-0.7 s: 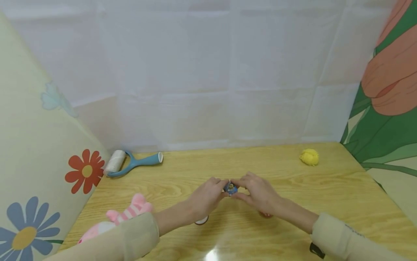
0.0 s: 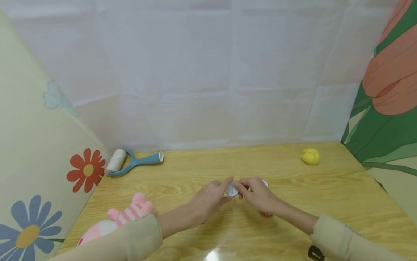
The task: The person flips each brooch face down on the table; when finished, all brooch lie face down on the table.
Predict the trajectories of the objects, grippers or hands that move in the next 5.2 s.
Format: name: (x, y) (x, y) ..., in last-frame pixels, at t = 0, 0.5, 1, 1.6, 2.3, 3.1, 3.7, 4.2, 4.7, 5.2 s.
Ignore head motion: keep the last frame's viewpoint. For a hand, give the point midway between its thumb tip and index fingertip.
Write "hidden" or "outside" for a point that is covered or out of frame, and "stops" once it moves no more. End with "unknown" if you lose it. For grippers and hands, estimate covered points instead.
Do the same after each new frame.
round blue brooch with white back: (232, 190) (232, 194) (233, 201) (233, 216) stops
round red brooch with white back: (266, 214) (266, 214) (266, 214) (266, 214) (266, 214) (269, 207) (268, 211) (265, 201) (261, 188) (260, 188)
left hand: (218, 188) (219, 195) (219, 203) (217, 214) (236, 216) (247, 213) (250, 210) (246, 199) (243, 185) (242, 183)
right hand: (222, 189) (218, 189) (219, 202) (218, 213) (238, 207) (254, 207) (253, 209) (250, 198) (246, 185) (248, 188)

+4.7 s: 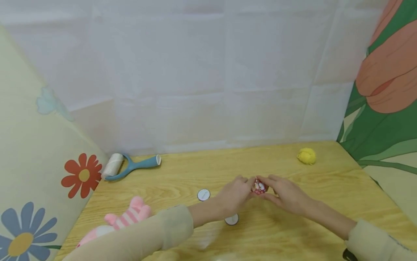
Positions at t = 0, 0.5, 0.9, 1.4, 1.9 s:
round red brooch with white back: (259, 187) (259, 186) (260, 194) (260, 195) (261, 204)
left hand: (242, 186) (241, 184) (246, 189) (243, 193) (244, 202)
right hand: (245, 185) (246, 189) (248, 193) (244, 193) (246, 200)

